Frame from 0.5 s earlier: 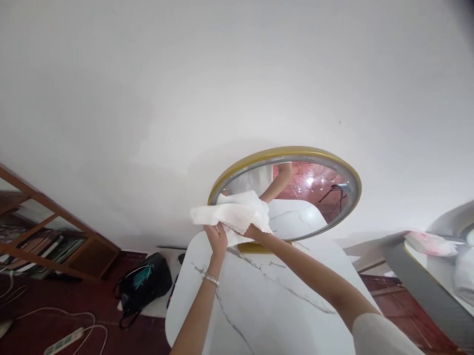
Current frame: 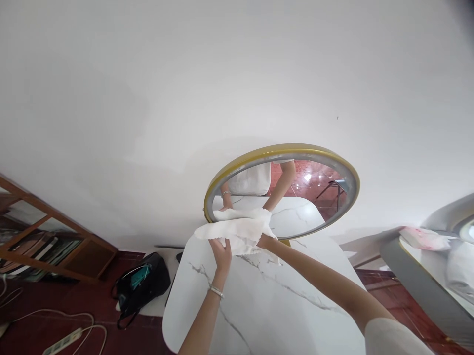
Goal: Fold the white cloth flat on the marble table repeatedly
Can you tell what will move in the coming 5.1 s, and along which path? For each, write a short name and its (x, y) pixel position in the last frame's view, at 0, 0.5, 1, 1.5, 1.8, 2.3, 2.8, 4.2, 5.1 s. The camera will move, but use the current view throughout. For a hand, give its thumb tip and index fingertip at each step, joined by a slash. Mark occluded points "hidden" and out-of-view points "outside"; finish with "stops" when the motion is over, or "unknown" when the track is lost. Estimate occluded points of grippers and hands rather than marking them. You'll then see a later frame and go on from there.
white cloth: (237, 234) (265, 210) (314, 202) (317, 217) (313, 225) (314, 253) (359, 299) (322, 278) (321, 279)
left hand: (226, 235)/(219, 233) (253, 208)/(249, 210) (306, 203)/(308, 202) (293, 216)/(296, 204) (295, 217)/(302, 211) (285, 251)/(288, 247) (313, 259)/(312, 253) (309, 248)/(309, 237) (312, 252)/(305, 237)

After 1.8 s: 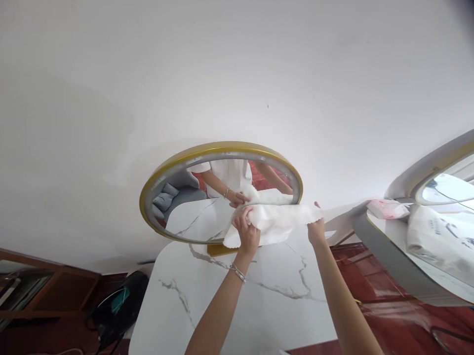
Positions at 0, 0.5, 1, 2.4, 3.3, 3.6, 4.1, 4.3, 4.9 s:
white cloth: (276, 220) (282, 247) (321, 287) (297, 267) (296, 269) (294, 267) (305, 294) (307, 301) (301, 265)
left hand: (253, 217)/(258, 209) (253, 250)/(257, 246) (277, 255)/(277, 248) (284, 240)/(284, 228) (287, 243)/(280, 228) (286, 239)/(279, 226) (291, 284)/(296, 270) (304, 337)/(302, 302) (299, 279)/(294, 255)
right hand: (306, 211)/(318, 202) (298, 236)/(296, 236) (352, 252)/(347, 248) (295, 234)/(286, 225) (291, 238)/(287, 227) (291, 236)/(288, 225) (299, 265)/(296, 250) (304, 278)/(303, 262) (297, 245)/(295, 233)

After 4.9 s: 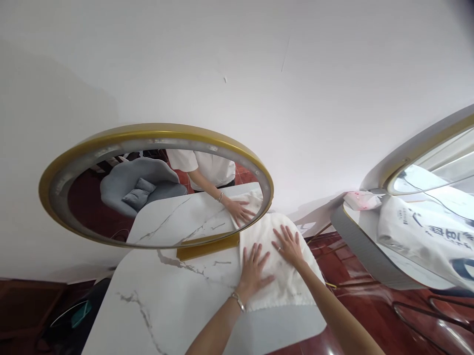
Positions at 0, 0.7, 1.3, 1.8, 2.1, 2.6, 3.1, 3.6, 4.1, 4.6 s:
white cloth: (276, 263) (277, 292) (270, 285) (263, 294) (229, 304) (217, 304) (240, 303) (201, 311) (190, 313) (182, 316)
left hand: (274, 278)/(270, 253) (274, 321)/(273, 286) (264, 297)/(261, 272) (253, 280)/(248, 260) (219, 286)/(209, 266) (208, 286)/(197, 267) (229, 303)/(221, 279) (190, 314)/(185, 290) (177, 312)/(171, 290) (171, 323)/(172, 301)
right hand: (274, 241)/(273, 229) (287, 293)/(291, 274) (279, 279)/(281, 261) (270, 279)/(274, 261) (237, 286)/(240, 266) (210, 333)/(208, 305) (245, 289)/(252, 268) (209, 293)/(215, 271) (197, 295)/(203, 276) (189, 302)/(192, 282)

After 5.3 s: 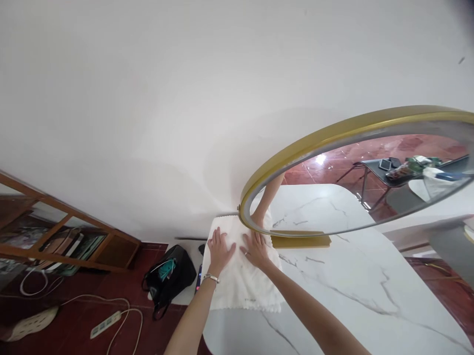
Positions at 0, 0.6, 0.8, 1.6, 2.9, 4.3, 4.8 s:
white cloth: (240, 266) (242, 275) (247, 295) (247, 302) (260, 307) (277, 289) (287, 209)
left hand: (232, 243)/(226, 234) (234, 254)/(226, 238) (236, 274)/(229, 256) (237, 299)/(230, 277) (247, 309)/(242, 287) (235, 264)/(227, 257) (235, 197)/(221, 194)
right hand: (242, 247)/(244, 235) (242, 249)/(242, 235) (247, 268)/(246, 251) (250, 338)/(249, 299) outside/(255, 325) (299, 251)/(294, 244) (346, 186)/(352, 187)

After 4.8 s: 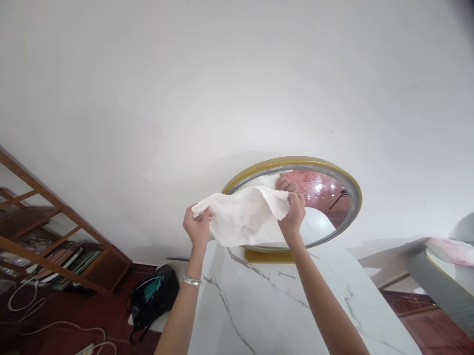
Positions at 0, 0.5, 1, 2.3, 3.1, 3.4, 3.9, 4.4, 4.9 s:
white cloth: (243, 216) (253, 214) (252, 214) (259, 198) (325, 197) (308, 218) (290, 252) (302, 243) (337, 207)
left hand: (209, 207)/(202, 205) (231, 205)/(223, 198) (238, 208)/(231, 199) (242, 181)/(242, 179) (338, 183)/(354, 174) (317, 212)/(331, 209) (296, 252)/(307, 256) (301, 238)/(306, 238) (336, 200)/(350, 199)
right hand: (279, 201)/(283, 201) (287, 209)/(294, 219) (270, 211)/(265, 205) (264, 183)/(257, 181) (360, 188)/(357, 184) (335, 215)/(333, 212) (309, 254)/(306, 248) (322, 237)/(320, 234) (363, 196)/(367, 191)

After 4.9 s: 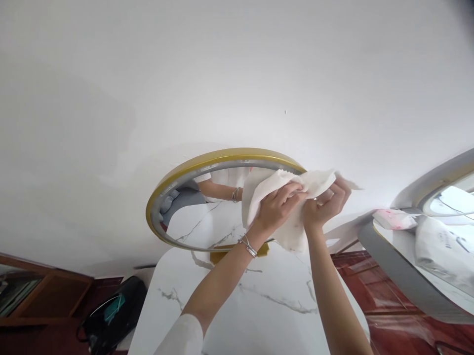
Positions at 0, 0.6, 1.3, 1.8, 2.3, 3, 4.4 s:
white cloth: (293, 205) (255, 257) (255, 207) (244, 239) (243, 261) (227, 208) (213, 220)
left hand: (292, 198)/(305, 195) (243, 253)/(249, 257) (237, 191)/(248, 189) (231, 231)/(239, 232) (231, 255)/(238, 254) (203, 189)/(215, 190) (194, 207)/(203, 206)
right hand: (318, 191)/(322, 186) (265, 253)/(259, 253) (278, 186)/(273, 183) (259, 228)/(253, 228) (253, 252)/(248, 250) (249, 187)/(239, 186) (234, 206)/(224, 204)

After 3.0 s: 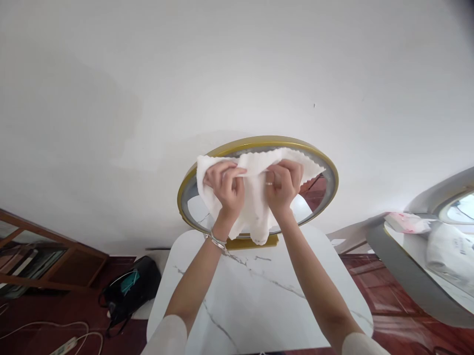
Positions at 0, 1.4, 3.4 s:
white cloth: (254, 190) (238, 202) (203, 214)
left hand: (233, 171)/(244, 173) (222, 188)/(230, 188) (182, 211)/(177, 204)
right hand: (275, 173)/(267, 171) (257, 191)/(249, 188) (205, 209)/(188, 206)

